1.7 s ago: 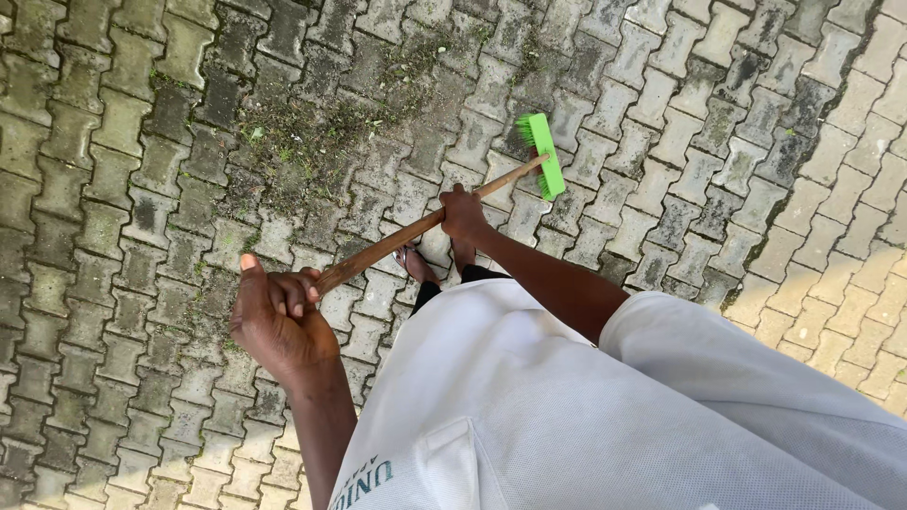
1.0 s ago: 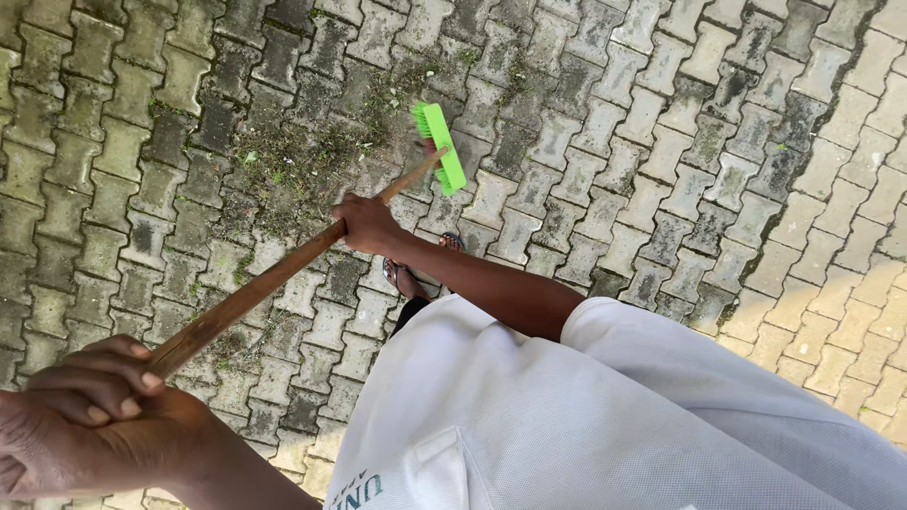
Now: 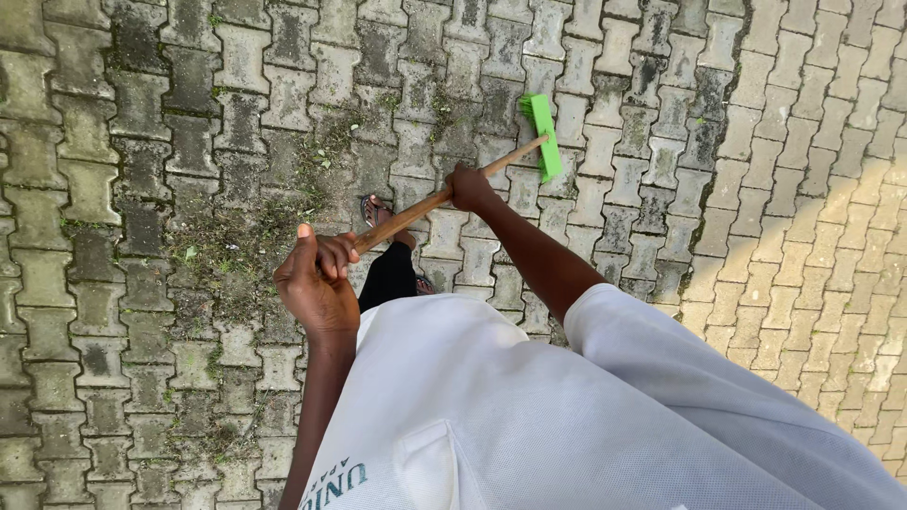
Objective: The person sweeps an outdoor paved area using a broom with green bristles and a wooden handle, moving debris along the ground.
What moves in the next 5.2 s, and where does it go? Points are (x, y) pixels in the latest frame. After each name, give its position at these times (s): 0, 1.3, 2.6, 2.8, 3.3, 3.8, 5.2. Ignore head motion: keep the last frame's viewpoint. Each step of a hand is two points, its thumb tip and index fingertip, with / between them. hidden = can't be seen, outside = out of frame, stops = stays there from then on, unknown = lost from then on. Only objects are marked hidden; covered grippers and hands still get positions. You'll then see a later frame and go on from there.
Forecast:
green broom with wooden handle: (451, 190) (442, 99) (465, 81) (397, 84) (353, 106) (440, 172) (234, 262)
left hand: (299, 231)/(325, 272) (253, 114)/(297, 160) (321, 103)/(373, 148) (256, 149)/(330, 197) (248, 248)/(348, 292) (287, 227)/(349, 271) outside
right hand: (447, 199)/(447, 190) (443, 140)/(443, 126) (458, 114)/(460, 105) (393, 121)/(395, 116) (357, 159)/(349, 145) (436, 200)/(434, 191) (295, 245)/(282, 239)

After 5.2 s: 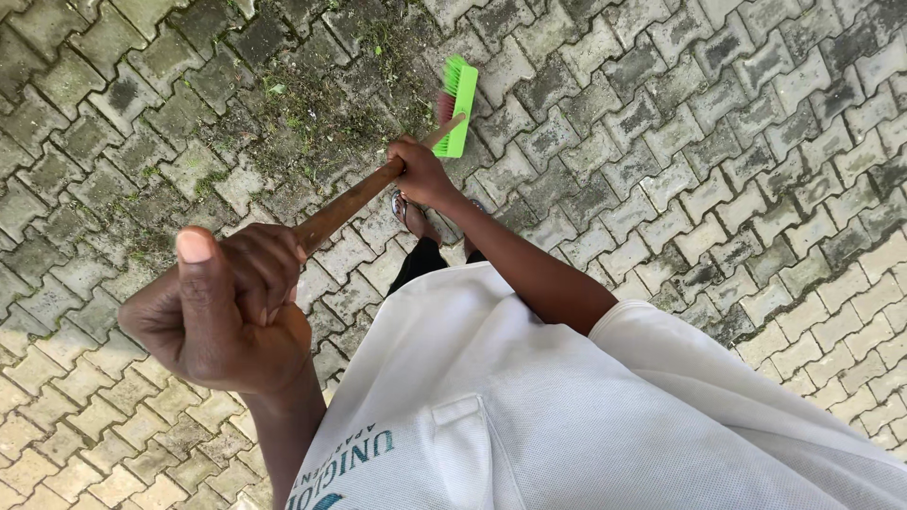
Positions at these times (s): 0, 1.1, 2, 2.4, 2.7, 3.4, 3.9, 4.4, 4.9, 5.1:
green broom with wooden handle: (395, 167) (337, 145) (496, 18) outside outside (367, 18) (473, 69) (397, 74) (497, 139) (423, 154)
left hand: (186, 246)/(250, 313) outside/(71, 280) outside/(387, 9) outside outside (138, 155)/(247, 181) (329, 106)/(380, 144) (197, 193)/(312, 246) (371, 181)/(415, 216) (277, 221)/(341, 255)
right hand: (401, 177)/(400, 165) (358, 164)/(361, 150) (478, 77)/(481, 64) (464, 47)/(465, 26) (521, 25)/(525, 15) (382, 88)/(379, 74) (477, 111)/(479, 100) (416, 128)/(407, 111) (503, 154)/(504, 144) (444, 163)/(439, 154)

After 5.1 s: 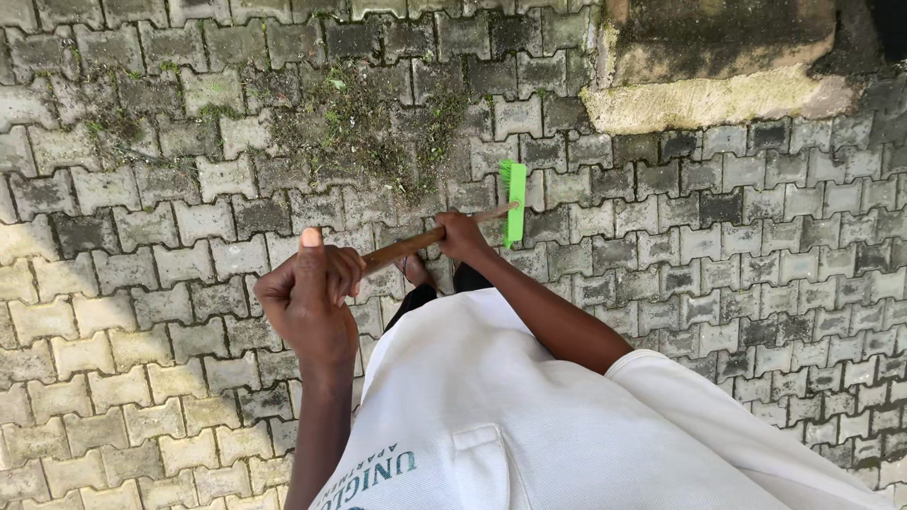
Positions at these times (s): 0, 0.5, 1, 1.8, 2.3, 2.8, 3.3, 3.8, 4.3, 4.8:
green broom with wooden handle: (437, 235) (416, 184) (511, 128) outside outside outside outside outside outside outside
left hand: (309, 239)/(340, 295) (153, 235)/(181, 223) (432, 233)/(405, 231) (515, 56)/(494, 84) outside outside outside outside outside outside
right hand: (440, 241)/(440, 232) (415, 196)/(416, 192) (474, 175)/(467, 167) outside outside outside outside outside outside outside

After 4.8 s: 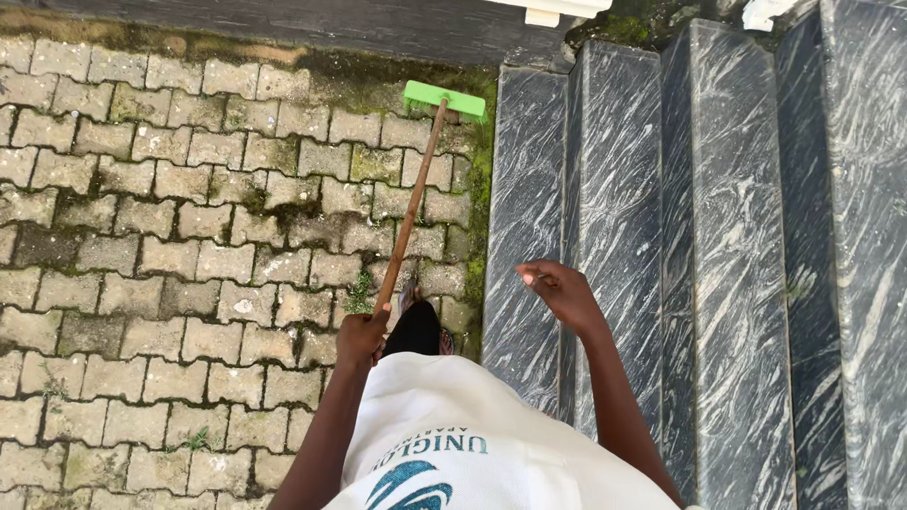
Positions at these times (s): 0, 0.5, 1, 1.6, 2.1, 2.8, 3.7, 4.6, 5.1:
green broom with wooden handle: (415, 201) (416, 138) outside (457, 30) (426, 65) (421, 171) (478, 259) (444, 158) (382, 202)
left hand: (390, 304)/(383, 335) (410, 195)/(409, 206) (333, 71)/(344, 65) (441, 2)/(488, 14) (467, 47)/(535, 56) (482, 139)/(528, 147) (531, 295)/(577, 286) (435, 233)/(480, 220) (415, 213)/(459, 197)
right hand: (523, 280)/(519, 272) (482, 169)/(478, 170) (451, 96)/(442, 89) (459, 111)/(455, 103) (436, 151)/(434, 141) (423, 228)/(422, 215) (477, 283)/(475, 274) (453, 178)/(448, 172) (402, 233)/(393, 218)

